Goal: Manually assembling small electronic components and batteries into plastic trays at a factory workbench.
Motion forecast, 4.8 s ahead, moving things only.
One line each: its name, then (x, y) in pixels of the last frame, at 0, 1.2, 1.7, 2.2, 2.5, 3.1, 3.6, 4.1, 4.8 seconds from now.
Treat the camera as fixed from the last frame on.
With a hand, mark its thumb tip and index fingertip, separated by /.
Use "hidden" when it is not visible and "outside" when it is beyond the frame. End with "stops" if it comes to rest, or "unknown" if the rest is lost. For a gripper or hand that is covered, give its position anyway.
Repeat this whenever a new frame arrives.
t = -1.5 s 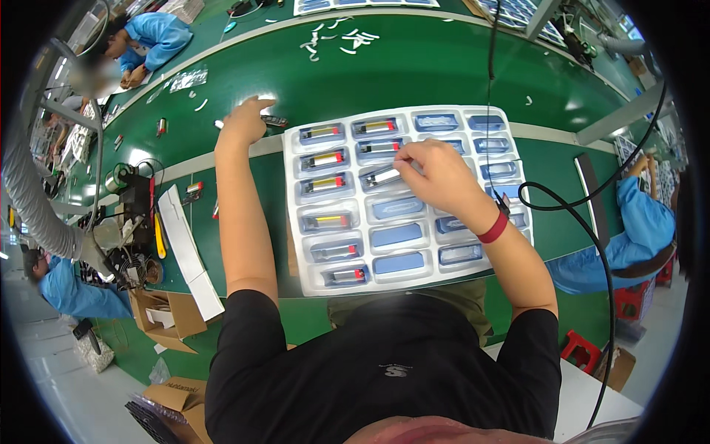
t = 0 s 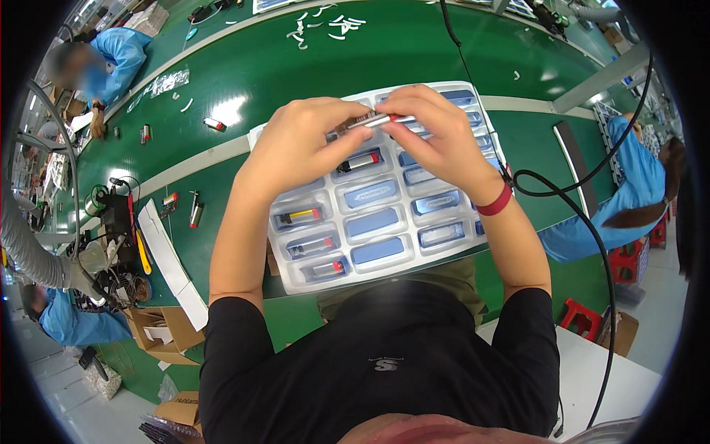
battery module with red tip: (372, 121) (386, 109) (392, 135) (385, 145) (388, 145) (388, 144) (414, 143) (386, 114) (384, 120)
blue plastic casing: (371, 194) (349, 87) (368, 121) (374, 139) (379, 140) (378, 133) (369, 110) (379, 113) (381, 119)
left hand: (367, 135)/(359, 117) (370, 109)/(358, 58) (371, 151)/(385, 93) (375, 159)/(392, 120) (375, 155)/(396, 122) (389, 154)/(391, 117) (377, 129)/(378, 91) (380, 133)/(387, 94) (387, 135)/(394, 98)
right hand: (389, 129)/(384, 108) (404, 105)/(387, 100) (410, 113)/(398, 118) (405, 123)/(396, 128) (410, 124)/(399, 126) (411, 119)/(398, 118) (433, 121)/(420, 114) (406, 110)/(407, 95) (406, 116)/(406, 105)

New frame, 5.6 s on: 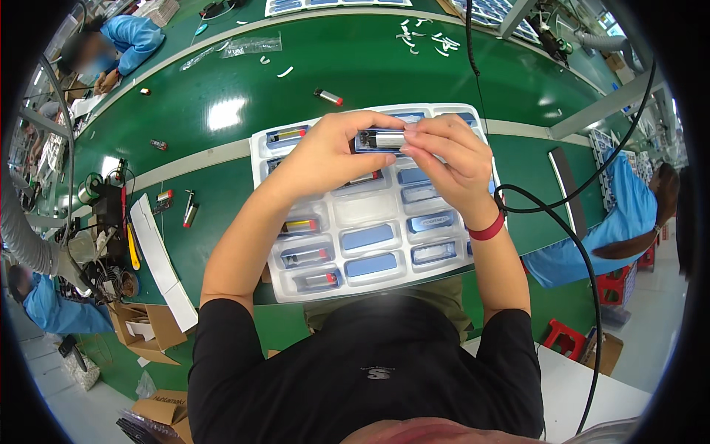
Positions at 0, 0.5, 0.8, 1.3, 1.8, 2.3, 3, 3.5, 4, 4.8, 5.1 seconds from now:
battery module with red tip: (384, 140) (380, 137) hidden hidden hidden hidden (391, 216) stops
blue plastic casing: (382, 140) (379, 137) (397, 134) (409, 125) (397, 96) (375, 198) (397, 219) stops
battery module with red tip: (328, 97) (328, 97) (328, 97) (354, 94) (368, 93) (376, 93) (416, 109) (450, 157) (451, 166) (459, 167) (448, 172)
blue plastic casing: (367, 236) (367, 236) (367, 236) (367, 236) (367, 236) (367, 236) (367, 236) (361, 181) (406, 185) (415, 176) (415, 174)
left hand: (394, 161)/(403, 129) (398, 156)/(403, 129) (389, 150)/(403, 129) (358, 128)/(379, 103) (354, 109)/(360, 78) (348, 202)/(355, 185) (351, 237)/(350, 228) (366, 192)/(371, 168) (437, 194)/(425, 164) (411, 167)/(416, 133) (405, 159)/(424, 140)
right hand: (407, 149)/(410, 136) (405, 146)/(405, 137) (422, 139)/(422, 119) (419, 130)/(412, 106) (395, 97)/(389, 73) (383, 88)/(384, 77) (431, 112)/(424, 99) (462, 146)/(450, 131) (466, 151)/(452, 139) (471, 165)/(465, 142) (460, 172)/(456, 148)

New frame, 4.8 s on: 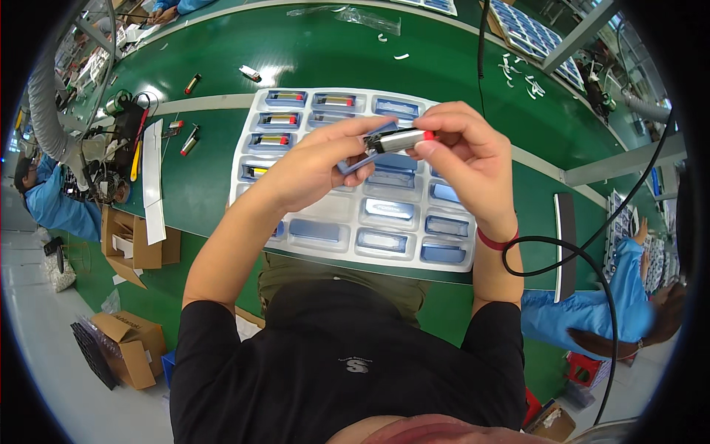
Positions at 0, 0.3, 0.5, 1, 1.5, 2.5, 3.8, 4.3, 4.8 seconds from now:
battery module with red tip: (398, 140) (390, 145) (383, 141) (370, 141) (368, 137) (375, 138) hidden (393, 149) (348, 183)
blue plastic casing: (367, 148) (369, 146) (363, 140) (360, 143) (362, 137) (373, 140) (390, 146) (390, 161) (353, 152)
left hand: (363, 136)/(387, 112) (361, 129)/(392, 120) (349, 114)/(382, 115) (338, 103)/(385, 118) (339, 98)/(387, 112) (362, 134)/(379, 117) (367, 150)/(378, 124) (358, 160)/(337, 89) (331, 157)/(330, 123)
right hand: (423, 148)/(418, 121) (412, 153)/(410, 127) (406, 149)/(405, 125) (393, 147)/(390, 125) (389, 143)/(387, 122) (396, 144)/(392, 113) (409, 152)/(402, 126) (420, 173)/(417, 164) (391, 166)/(381, 143)

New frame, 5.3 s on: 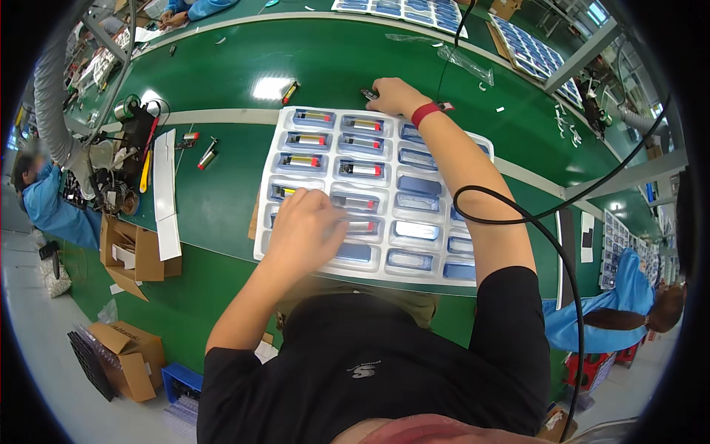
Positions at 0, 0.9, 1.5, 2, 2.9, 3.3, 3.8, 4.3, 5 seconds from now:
battery module with red tip: (371, 95) (402, 179) (402, 188) (416, 170) (440, 155) (437, 157) (434, 159) (407, 171) (406, 168)
blue plastic casing: (352, 252) (352, 252) (352, 252) (352, 252) (389, 172) (374, 186) (373, 162) (398, 170) (402, 169)
left hand: (340, 227)/(340, 214) (385, 189)/(388, 164) (386, 203)/(392, 178) (346, 248)/(361, 220) (393, 167)/(401, 149) (377, 174)/(387, 153) (364, 155)/(374, 135) (373, 137)/(407, 152) (386, 149)/(410, 143)
right hand: (373, 100)/(377, 92) (419, 187)/(422, 166) (418, 200)/(413, 177) (424, 177)/(419, 160) (462, 155)/(450, 140) (456, 158)/(449, 143) (451, 164)/(445, 148) (427, 180)/(424, 161) (423, 173)/(418, 155)

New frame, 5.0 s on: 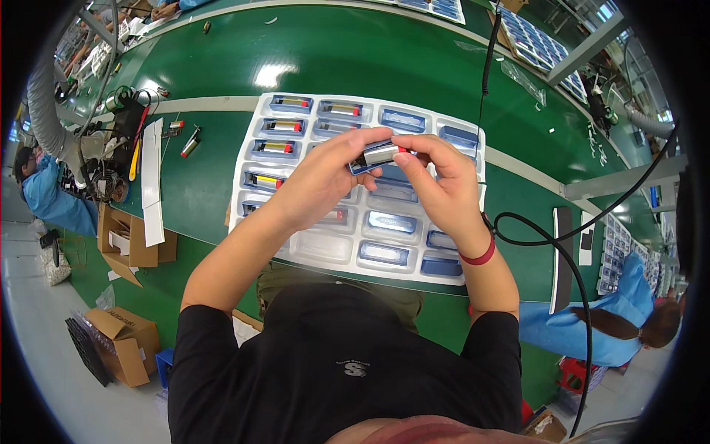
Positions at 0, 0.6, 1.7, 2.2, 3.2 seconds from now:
battery module with red tip: (379, 155) hidden hidden (332, 243) (332, 243)
blue plastic casing: (376, 157) (388, 167) (334, 232) (332, 243) (332, 243)
left hand: (356, 135)/(387, 129) (358, 180)/(379, 146) (314, 236)/(334, 218) (259, 104)/(259, 97) (236, 63)/(237, 55)
right hand: (400, 162)/(395, 142) (417, 172)/(400, 146) (426, 187)/(424, 165) (461, 180)/(457, 132) (487, 152)/(495, 115)

